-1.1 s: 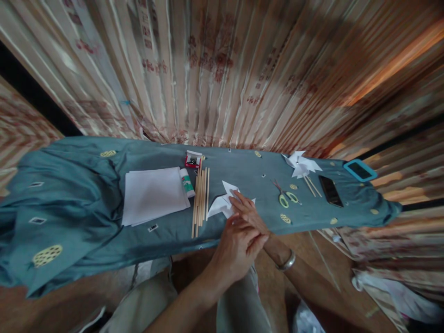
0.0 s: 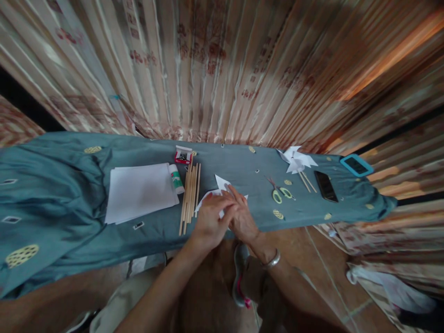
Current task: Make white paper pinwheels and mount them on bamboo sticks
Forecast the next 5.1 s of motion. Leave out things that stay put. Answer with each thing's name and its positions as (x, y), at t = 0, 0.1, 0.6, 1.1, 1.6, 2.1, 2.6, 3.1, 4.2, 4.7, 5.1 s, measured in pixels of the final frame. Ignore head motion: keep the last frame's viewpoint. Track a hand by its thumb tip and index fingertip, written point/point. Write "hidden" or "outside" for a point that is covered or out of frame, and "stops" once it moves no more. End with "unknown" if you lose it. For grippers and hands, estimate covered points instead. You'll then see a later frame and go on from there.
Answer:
white paper pinwheel: (222, 192) (222, 192) (222, 192) (225, 200) (224, 202) (225, 200) (233, 188) (227, 197) (180, 171) (123, 172) (110, 171)
left hand: (235, 206)/(239, 209) (223, 198)/(226, 199) (216, 194)/(217, 194) (213, 196)/(215, 195) (211, 196)/(214, 196) (210, 195)/(213, 194) (229, 203)/(223, 191) (229, 199)/(225, 193) (185, 173)/(178, 169) (126, 173)/(117, 168) (115, 174)/(106, 169)
right hand: (223, 209)/(217, 198) (228, 209)/(220, 201) (230, 203)/(224, 201) (233, 195)/(233, 183) (227, 200)/(226, 186) (227, 200)/(225, 195) (238, 188)/(237, 183) (230, 198)/(230, 192) (242, 186)/(239, 184) (203, 196)/(199, 194) (195, 170)/(190, 169)

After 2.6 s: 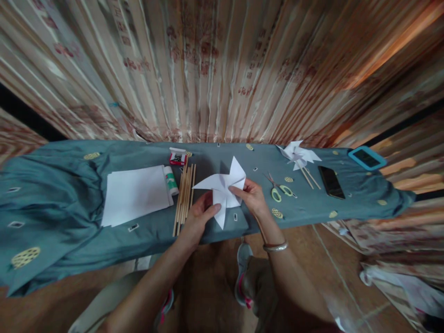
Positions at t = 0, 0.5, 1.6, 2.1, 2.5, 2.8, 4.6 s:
white paper pinwheel: (225, 189) (218, 198) (168, 174) (112, 177) (99, 177) (98, 177) (119, 175)
left hand: (220, 204)/(216, 192) (220, 200)/(217, 194) (173, 176)/(167, 171) (114, 178)/(106, 173) (103, 180)/(95, 175) (102, 180)/(95, 176) (121, 177)/(124, 174)
right hand: (229, 188)/(231, 183) (221, 198)/(222, 193) (235, 186)/(232, 184) (197, 197)/(193, 195) (189, 171)/(184, 170) (178, 160)/(177, 164) (170, 161)/(172, 162)

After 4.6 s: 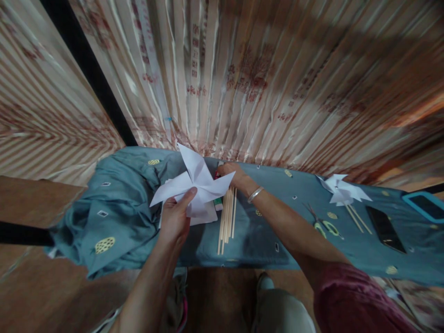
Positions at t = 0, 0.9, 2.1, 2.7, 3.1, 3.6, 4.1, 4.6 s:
white paper pinwheel: (195, 185) (235, 193) (267, 197) (275, 206) (273, 207) stops
left hand: (200, 188)/(194, 184) (239, 198)/(232, 191) (269, 199)/(264, 195) (281, 209)/(275, 203) (281, 213)/(277, 208) stops
right hand: (217, 174)/(217, 175) (259, 219)/(256, 220) (281, 215)/(277, 213) stops

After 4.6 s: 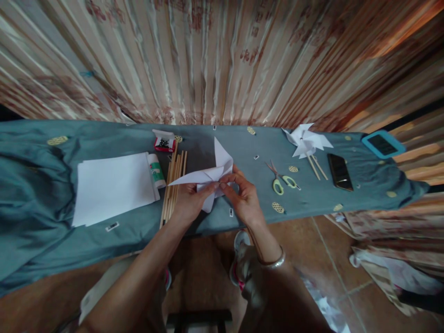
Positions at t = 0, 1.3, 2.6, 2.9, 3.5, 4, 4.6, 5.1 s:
white paper pinwheel: (214, 179) (216, 186) (216, 184) (216, 184) (214, 184) (214, 185) (213, 188) (219, 205)
left hand: (220, 183)/(218, 178) (218, 188)/(217, 184) (215, 187)/(211, 185) (215, 186)/(212, 188) (213, 186)/(211, 186) (212, 189)/(210, 185) (213, 192)/(211, 187) (220, 208)/(218, 203)
right hand: (222, 184)/(220, 184) (221, 189)/(227, 169) (219, 187)/(226, 170) (218, 187)/(225, 171) (217, 186)/(222, 174) (216, 188)/(221, 175) (216, 191)/(221, 177) (222, 206)/(225, 190)

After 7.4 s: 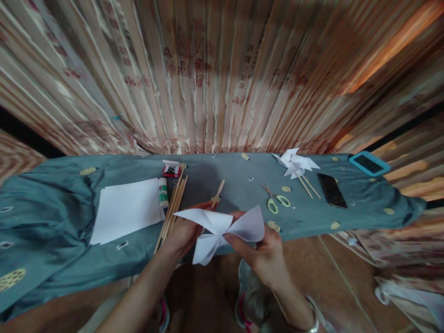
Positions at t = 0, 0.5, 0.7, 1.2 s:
white paper pinwheel: (223, 232) (228, 239) (233, 232) (235, 233)
bamboo stick: (213, 205) (216, 218) (216, 225) (218, 218)
left hand: (216, 210)/(216, 207) (218, 226)/(219, 223) (219, 230)/(219, 225) (222, 229)/(221, 221)
right hand: (228, 237)/(230, 220) (235, 240)/(238, 219) (234, 234)/(237, 214) (240, 237)/(242, 216)

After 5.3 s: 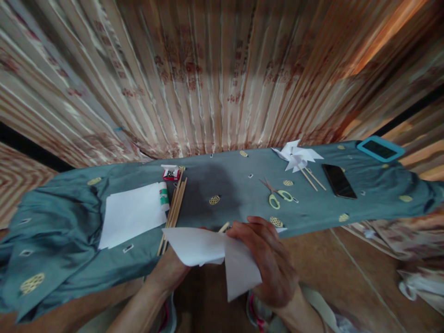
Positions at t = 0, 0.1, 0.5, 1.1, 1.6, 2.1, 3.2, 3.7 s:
white paper pinwheel: (222, 250) (222, 250) (222, 252) (222, 251) (220, 251) (224, 236) (221, 216) (219, 214)
left hand: (210, 246)/(209, 235) (210, 246)/(208, 235) (210, 244)/(211, 241) (210, 245)/(211, 241) (206, 244)/(208, 241) (204, 238)/(207, 242) (202, 231)/(212, 233) (205, 231)/(210, 232)
right hand: (239, 248)/(232, 225) (240, 248)/(233, 225) (238, 248)/(233, 225) (241, 248)/(234, 224) (243, 249)/(229, 227) (233, 233)/(235, 213) (225, 217)/(224, 222) (222, 217)/(219, 217)

